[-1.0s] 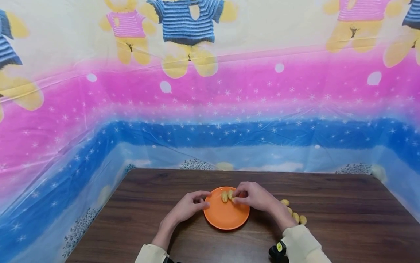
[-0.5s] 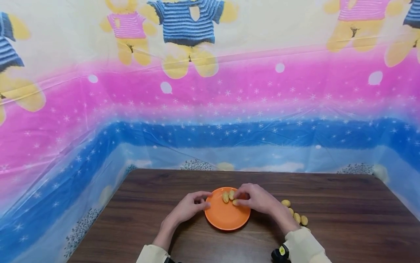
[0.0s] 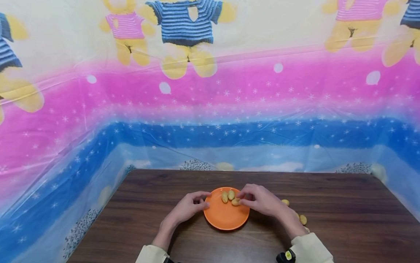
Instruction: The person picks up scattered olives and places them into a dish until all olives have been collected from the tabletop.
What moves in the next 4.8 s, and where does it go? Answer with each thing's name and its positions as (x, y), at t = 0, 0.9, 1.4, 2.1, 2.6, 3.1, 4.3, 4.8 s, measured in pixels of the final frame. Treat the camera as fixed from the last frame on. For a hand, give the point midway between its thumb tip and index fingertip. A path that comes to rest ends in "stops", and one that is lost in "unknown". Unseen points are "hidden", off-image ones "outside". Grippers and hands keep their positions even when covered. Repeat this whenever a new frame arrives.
right hand: (233, 197) (244, 200) (255, 201) (267, 201) (274, 200) (276, 199) (273, 195) (270, 192)

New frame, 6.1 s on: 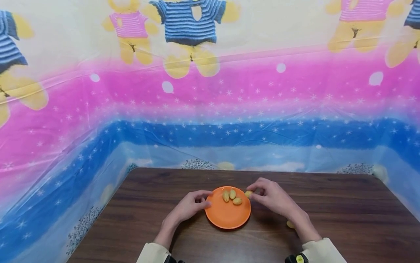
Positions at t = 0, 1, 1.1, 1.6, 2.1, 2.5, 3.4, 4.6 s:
yellow-green olive: (249, 194) (239, 206) stops
right hand: (242, 191) (232, 201) (232, 201) (233, 201) (238, 199) (246, 200) (262, 201) (283, 206)

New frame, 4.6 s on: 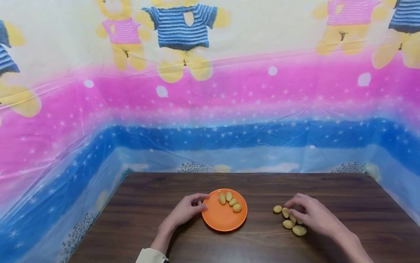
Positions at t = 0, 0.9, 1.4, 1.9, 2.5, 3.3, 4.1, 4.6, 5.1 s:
yellow-green olive: (300, 221) (300, 221) (300, 219) (301, 220) (299, 216) (278, 207) (251, 206) (241, 210) (238, 214)
right hand: (279, 206) (287, 211) (287, 213) (289, 214) (289, 210) (268, 203) (244, 202) (234, 206) (231, 207)

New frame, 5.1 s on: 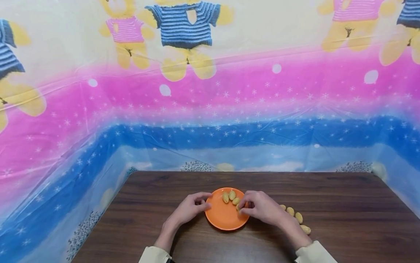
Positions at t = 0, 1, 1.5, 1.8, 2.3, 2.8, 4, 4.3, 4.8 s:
yellow-green olive: (281, 209) (281, 209) (281, 209) (281, 209) (281, 209) (281, 208) (276, 206) (274, 204) (260, 204)
right hand: (234, 206) (241, 207) (253, 207) (263, 204) (271, 201) (272, 203) (267, 202) (265, 201) (251, 200)

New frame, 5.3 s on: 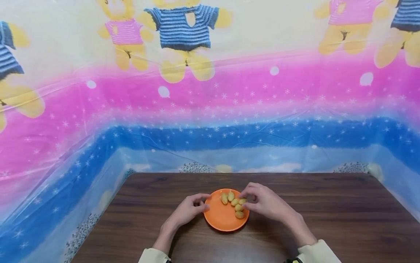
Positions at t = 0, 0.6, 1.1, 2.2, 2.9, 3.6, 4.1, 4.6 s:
yellow-green olive: (242, 202) (227, 199) (220, 200) (217, 204) stops
right hand: (235, 199) (220, 197) (214, 198) (213, 199) (231, 198) (245, 200) (255, 200) (267, 199)

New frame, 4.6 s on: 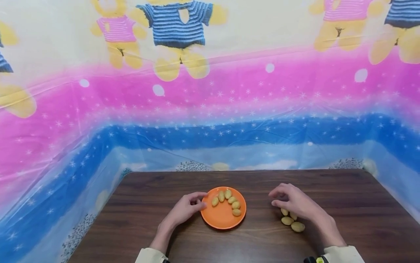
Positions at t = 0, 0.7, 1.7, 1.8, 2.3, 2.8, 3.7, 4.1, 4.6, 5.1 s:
yellow-green olive: (284, 211) (284, 211) (282, 208) (281, 208) (276, 204) (267, 203) (240, 202) (230, 203) (220, 206) (215, 209)
right hand: (263, 196) (270, 201) (269, 201) (269, 200) (265, 198) (257, 198) (232, 198) (222, 198) (214, 202) (209, 204)

